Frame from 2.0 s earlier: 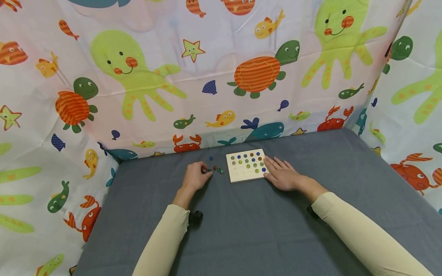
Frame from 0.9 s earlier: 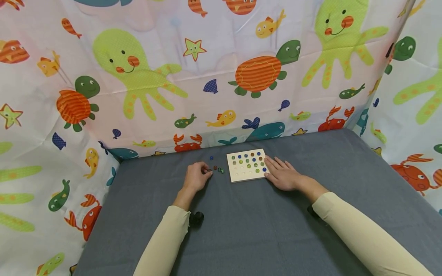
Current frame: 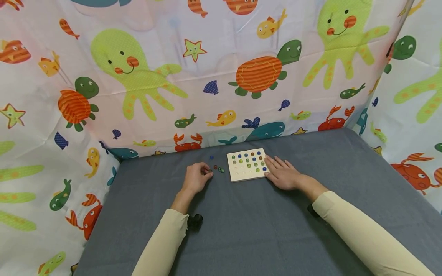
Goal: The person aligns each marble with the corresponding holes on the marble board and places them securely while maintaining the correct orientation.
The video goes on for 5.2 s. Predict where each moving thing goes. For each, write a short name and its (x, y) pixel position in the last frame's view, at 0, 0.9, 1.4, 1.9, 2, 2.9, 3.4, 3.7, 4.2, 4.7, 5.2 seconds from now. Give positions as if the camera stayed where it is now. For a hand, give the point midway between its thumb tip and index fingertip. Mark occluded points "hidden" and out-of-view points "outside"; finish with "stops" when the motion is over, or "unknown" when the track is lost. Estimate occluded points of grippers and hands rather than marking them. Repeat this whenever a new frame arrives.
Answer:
amber-brown marble: (210, 170) (214, 172) (218, 172) (222, 172) (223, 172) (230, 171) (235, 170) (237, 170) (242, 169) (245, 168) (248, 169)
left hand: (214, 171) (218, 172) (222, 172) (226, 173) (226, 172) (233, 171) (238, 171) (241, 170) (244, 169) (248, 169) (250, 169)

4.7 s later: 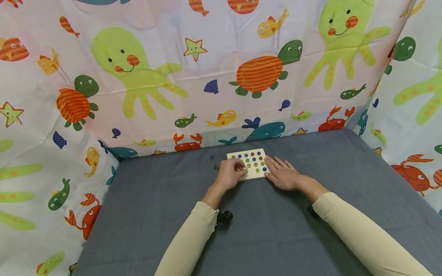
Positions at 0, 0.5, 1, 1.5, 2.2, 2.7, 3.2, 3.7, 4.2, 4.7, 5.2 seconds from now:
left hand: (248, 169) (250, 169) (252, 170) (252, 170) (252, 170) (249, 171) (242, 171) (231, 174) (222, 174) (215, 171) (215, 168)

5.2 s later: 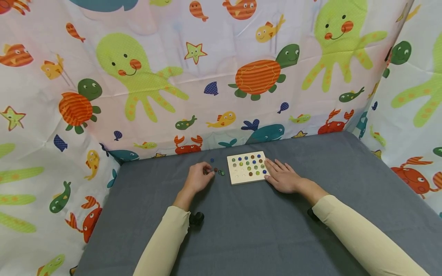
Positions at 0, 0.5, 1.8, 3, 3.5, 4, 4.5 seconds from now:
red marble: (215, 169) (216, 169) (215, 169) (212, 172) (215, 173) (221, 172) (226, 172)
left hand: (215, 170) (217, 169) (217, 170) (216, 174) (218, 174) (224, 174) (229, 173)

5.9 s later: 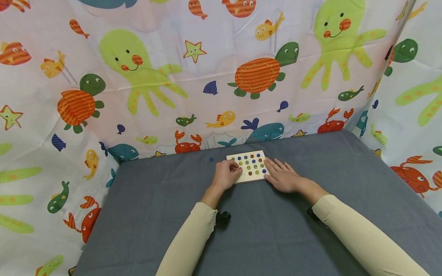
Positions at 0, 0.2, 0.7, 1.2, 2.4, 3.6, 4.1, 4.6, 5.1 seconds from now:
left hand: (242, 169) (243, 168) (243, 168) (244, 168) (237, 168) (221, 174) (223, 174) stops

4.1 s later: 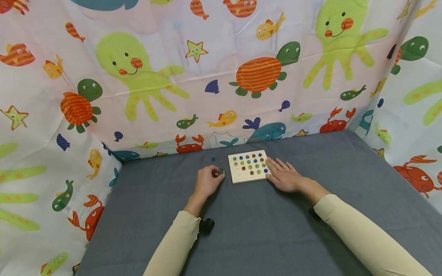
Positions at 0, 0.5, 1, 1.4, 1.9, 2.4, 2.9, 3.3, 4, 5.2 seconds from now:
green glass marble: (223, 172) (223, 172) (223, 171) (222, 172) (221, 174) (220, 174) (223, 174) (228, 173) (234, 172) (242, 172)
left hand: (224, 173) (225, 172) (226, 171) (225, 172) (224, 174) (224, 175) (226, 174) (230, 173) (237, 172) (244, 172)

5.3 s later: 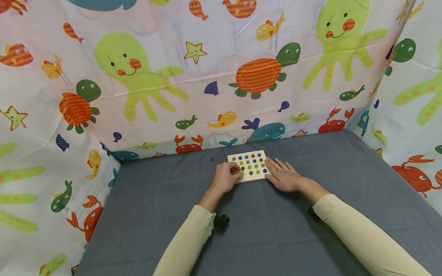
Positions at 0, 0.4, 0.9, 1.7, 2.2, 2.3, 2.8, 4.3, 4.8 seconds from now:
left hand: (244, 172) (245, 172) (245, 172) (246, 174) (239, 173) (237, 173) (227, 174) (223, 169) (224, 169)

